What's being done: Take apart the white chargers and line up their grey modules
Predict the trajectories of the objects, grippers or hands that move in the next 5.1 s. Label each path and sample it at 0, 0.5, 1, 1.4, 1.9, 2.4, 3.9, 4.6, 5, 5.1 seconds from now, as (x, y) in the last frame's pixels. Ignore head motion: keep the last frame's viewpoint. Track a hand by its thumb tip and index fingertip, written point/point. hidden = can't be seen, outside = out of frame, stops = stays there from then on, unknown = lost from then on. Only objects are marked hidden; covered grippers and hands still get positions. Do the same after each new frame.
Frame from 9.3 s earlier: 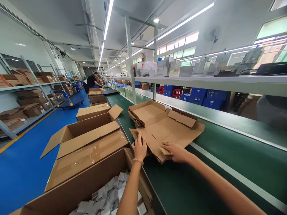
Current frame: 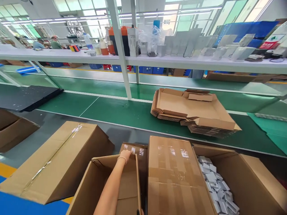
empty open carton: (110, 185) (116, 172) (118, 178) (125, 163) (125, 163) (125, 163) (125, 163) (125, 163) (123, 165) (121, 164)
black-handled cutting pliers: hidden (144, 182) (181, 163) (182, 143) (177, 138) (176, 139) (177, 149) (179, 148) stops
left hand: (134, 151)/(133, 148) (130, 174)/(130, 170) (137, 212)/(144, 196) (156, 174)/(156, 164) (158, 175)/(157, 166) (158, 177)/(157, 166) (154, 170)/(151, 163) (152, 145)/(149, 144) stops

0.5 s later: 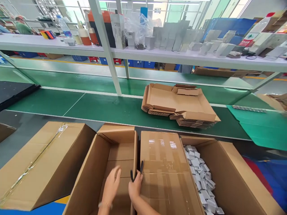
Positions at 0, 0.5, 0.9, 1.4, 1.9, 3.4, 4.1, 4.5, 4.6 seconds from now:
empty open carton: (108, 170) (110, 175) (117, 160) (117, 160) (117, 160) (117, 160) (117, 160) (115, 162) (113, 161)
black-handled cutting pliers: (137, 174) (170, 153) (171, 135) (167, 131) (166, 132) (167, 141) stops
left hand: (121, 170)/(122, 166) (131, 202)/(137, 186) (148, 166)/(147, 157) (149, 167)/(148, 158) (150, 168)/(149, 159) (146, 162)/(143, 156) (143, 139)/(140, 139) stops
right hand: (134, 178)/(136, 169) (166, 152)/(166, 149) (167, 132)/(167, 130) (163, 128)/(165, 127) (163, 128)/(164, 128) (163, 138)/(163, 137) (165, 137)/(163, 140) stops

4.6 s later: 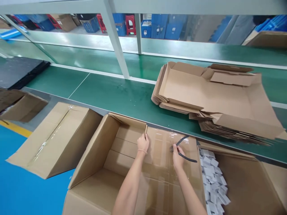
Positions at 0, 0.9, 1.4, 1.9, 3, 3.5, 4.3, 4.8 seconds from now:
black-handled cutting pliers: (179, 149) (178, 154) (177, 164) (177, 179) (180, 171) (179, 171) (177, 185) (203, 192)
left hand: (148, 135)/(146, 134) (147, 169)/(145, 158) (150, 173)/(150, 162) (151, 173)/(150, 162) (151, 173)/(150, 162) (153, 173)/(156, 163) (172, 169)/(173, 166) (175, 169)/(175, 165)
right hand: (175, 144)/(173, 146) (173, 149)/(172, 150) (172, 158)/(172, 160) (172, 176)/(171, 177) (177, 168)/(173, 169) (175, 167)/(172, 170) (173, 178)/(172, 181) (194, 184)/(190, 181)

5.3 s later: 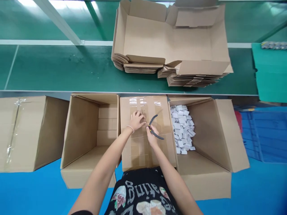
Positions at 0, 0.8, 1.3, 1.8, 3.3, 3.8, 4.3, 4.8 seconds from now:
black-handled cutting pliers: (152, 127) (152, 128) (150, 131) (148, 135) (151, 145) (153, 158) (153, 173) (152, 177)
left hand: (146, 123)/(145, 118) (145, 129)/(146, 120) (147, 128)/(147, 122) (147, 129)/(147, 122) (142, 153)/(142, 145) (142, 151)/(141, 144) (142, 150)/(142, 143) (145, 163)/(149, 158)

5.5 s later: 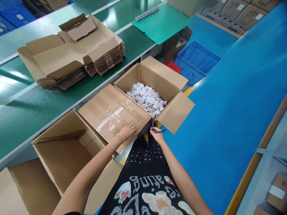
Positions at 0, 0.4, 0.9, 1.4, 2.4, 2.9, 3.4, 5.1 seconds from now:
black-handled cutting pliers: (155, 127) (147, 129) (146, 133) (140, 150) (130, 161) (133, 156) (136, 152) hidden
left hand: (135, 134)/(135, 132) (135, 135)/(135, 132) (138, 134)/(138, 133) (136, 152)/(140, 153) (128, 162)/(129, 161) (132, 156)/(132, 156) (135, 151)/(135, 151) (136, 136)/(136, 134)
right hand: (150, 128)/(150, 129) (142, 131)/(142, 129) (142, 133)/(141, 131) (136, 142)/(135, 148) (126, 161)/(131, 161) (130, 155)/(134, 156) (133, 150)/(137, 151) unknown

